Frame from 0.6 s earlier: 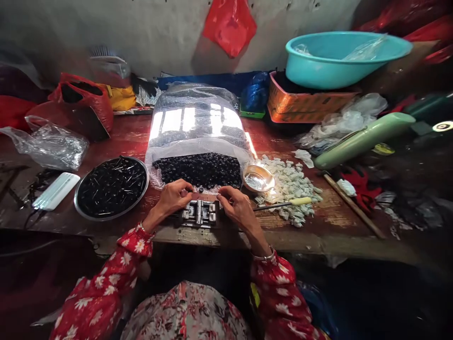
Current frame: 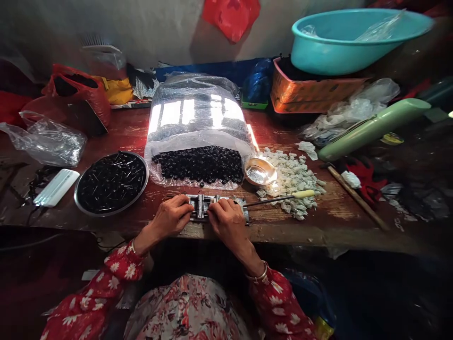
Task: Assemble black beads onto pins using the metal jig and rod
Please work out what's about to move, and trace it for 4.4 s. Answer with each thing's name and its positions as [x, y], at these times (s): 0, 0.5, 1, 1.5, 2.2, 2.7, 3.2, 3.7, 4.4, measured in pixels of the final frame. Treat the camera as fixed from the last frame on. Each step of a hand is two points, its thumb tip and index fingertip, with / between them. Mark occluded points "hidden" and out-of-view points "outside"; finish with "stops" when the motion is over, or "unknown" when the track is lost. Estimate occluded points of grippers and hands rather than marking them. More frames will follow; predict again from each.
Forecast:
left hand: [189, 211]/[193, 212] [188, 211]/[192, 211] [188, 211]/[193, 210] [189, 211]/[194, 209] [182, 178]/[184, 177] [181, 190]/[185, 187] [188, 203]/[194, 200] [189, 201]/[195, 198] [191, 205]/[194, 196]
right hand: [210, 209]/[211, 212] [211, 209]/[212, 215] [212, 209]/[208, 209] [212, 211]/[210, 211] [205, 184]/[202, 186] [215, 189]/[211, 189] [211, 200]/[211, 203] stops

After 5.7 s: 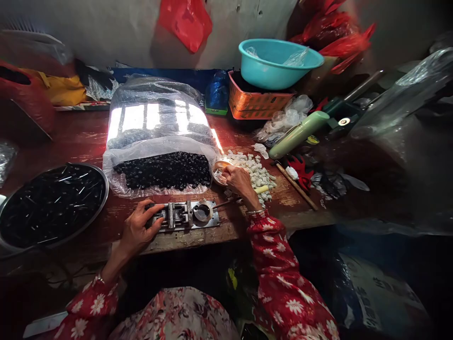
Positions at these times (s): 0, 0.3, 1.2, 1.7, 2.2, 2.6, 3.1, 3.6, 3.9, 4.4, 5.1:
metal lever rod with yellow handle: [241, 197] [241, 197] [241, 197] [241, 197] [241, 197] [244, 199] [246, 200] [250, 207] [242, 255] [232, 260] [207, 272]
left hand: [160, 217]/[162, 206] [161, 217]/[162, 207] [162, 228]/[165, 227] [165, 222]/[167, 221] [164, 223]/[167, 222] [164, 223]/[166, 221] [163, 222]/[166, 220] [162, 222]/[163, 216] [162, 226]/[159, 206] [166, 226]/[161, 206] [167, 232]/[162, 205]
right hand: [224, 173]/[223, 174] [225, 173]/[223, 174] [184, 221]/[181, 226] [173, 208]/[172, 211] [211, 198]/[208, 198] [238, 198]/[237, 195] [241, 200]/[241, 196] [244, 211]/[245, 208] [239, 257]/[238, 257] [231, 260]/[242, 278] [205, 273]/[204, 293]

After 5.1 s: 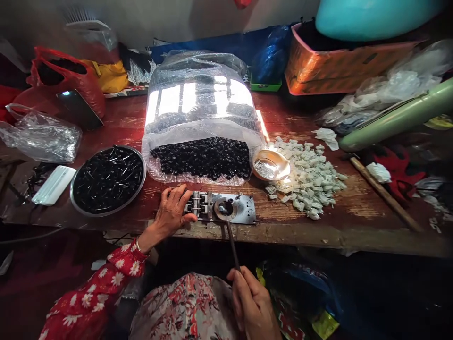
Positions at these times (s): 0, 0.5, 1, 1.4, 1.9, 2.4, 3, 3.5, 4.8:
metal lever rod with yellow handle: [238, 269] [238, 271] [242, 271] [290, 244] [289, 230] [289, 215] [295, 196] stops
left hand: [197, 220]/[193, 192] [197, 220]/[192, 192] [192, 211]/[193, 196] [194, 210]/[198, 209] [186, 204]/[187, 203] [117, 174]/[117, 174] [191, 176]/[194, 173] [192, 175]/[195, 174] [187, 209]/[194, 206]
right hand: [236, 269]/[232, 287] [233, 268]/[225, 279] [236, 270]/[232, 288] [279, 243]/[285, 247] unknown

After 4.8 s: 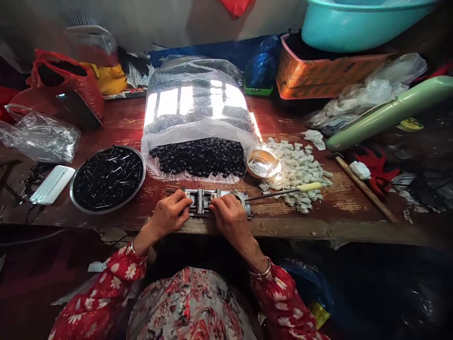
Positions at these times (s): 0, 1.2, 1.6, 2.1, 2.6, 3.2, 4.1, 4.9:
left hand: [186, 206]/[192, 203] [195, 176]/[198, 174] [198, 174]/[199, 175] [191, 194]/[193, 193] [192, 194]/[192, 195] [189, 194]/[192, 192] [190, 199]/[191, 191] [190, 199]/[191, 190]
right hand: [212, 204]/[212, 206] [211, 174]/[204, 172] [213, 174]/[209, 174] [214, 197]/[212, 197] [213, 197]/[210, 197] [212, 196]/[208, 196] [261, 166]/[258, 168] [265, 164]/[260, 164]

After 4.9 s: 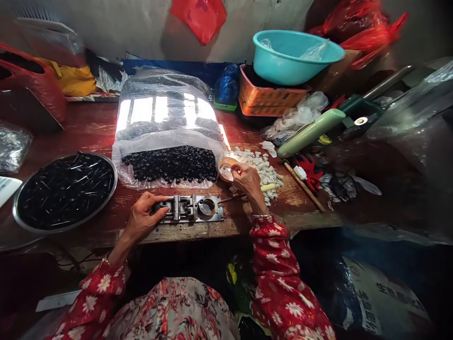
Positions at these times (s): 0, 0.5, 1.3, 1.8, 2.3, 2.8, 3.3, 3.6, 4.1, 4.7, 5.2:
metal lever rod with yellow handle: [248, 194] [248, 194] [248, 194] [248, 194] [248, 194] [248, 194] [248, 194] [248, 194] [251, 196] [258, 228] [246, 251]
left hand: [167, 207]/[168, 198] [170, 205]/[170, 197] [170, 211]/[174, 212] [170, 211]/[171, 211] [169, 211]/[172, 211] [168, 212]/[173, 211] [169, 211]/[172, 211] [168, 212]/[172, 211] [168, 213]/[172, 211] [166, 212]/[168, 204] [169, 219]/[166, 197]
right hand: [233, 170]/[229, 170] [209, 191]/[207, 195] [188, 206]/[186, 210] [184, 202]/[183, 205] [179, 205]/[180, 206] [180, 203]/[180, 205] [184, 200]/[181, 202] [209, 195]/[205, 196] [245, 193]/[246, 190] [252, 229]/[250, 226] [245, 252]/[240, 263]

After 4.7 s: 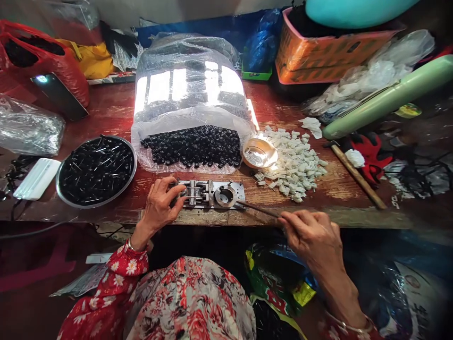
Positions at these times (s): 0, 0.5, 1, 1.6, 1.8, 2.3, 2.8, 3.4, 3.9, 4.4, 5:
metal lever rod with yellow handle: [287, 220] [271, 244] [267, 247] [259, 250] [255, 253] [232, 255] [230, 257] [283, 221] [278, 209] [273, 197] [276, 182]
left hand: [184, 197]/[185, 188] [186, 203]/[184, 181] [185, 200]/[185, 182] [189, 207]/[185, 179] [190, 208]/[186, 180] [190, 208]/[186, 180] [186, 198]/[186, 183] [186, 198]/[189, 197] [152, 182]/[152, 180] [88, 163]/[90, 160] [167, 171]/[169, 169]
right hand: [280, 220]/[277, 217] [270, 244]/[261, 254] [265, 248]/[259, 257] [256, 253]/[252, 264] [252, 256]/[247, 267] [227, 261]/[220, 268] [225, 262]/[216, 267] [275, 220]/[279, 217] unknown

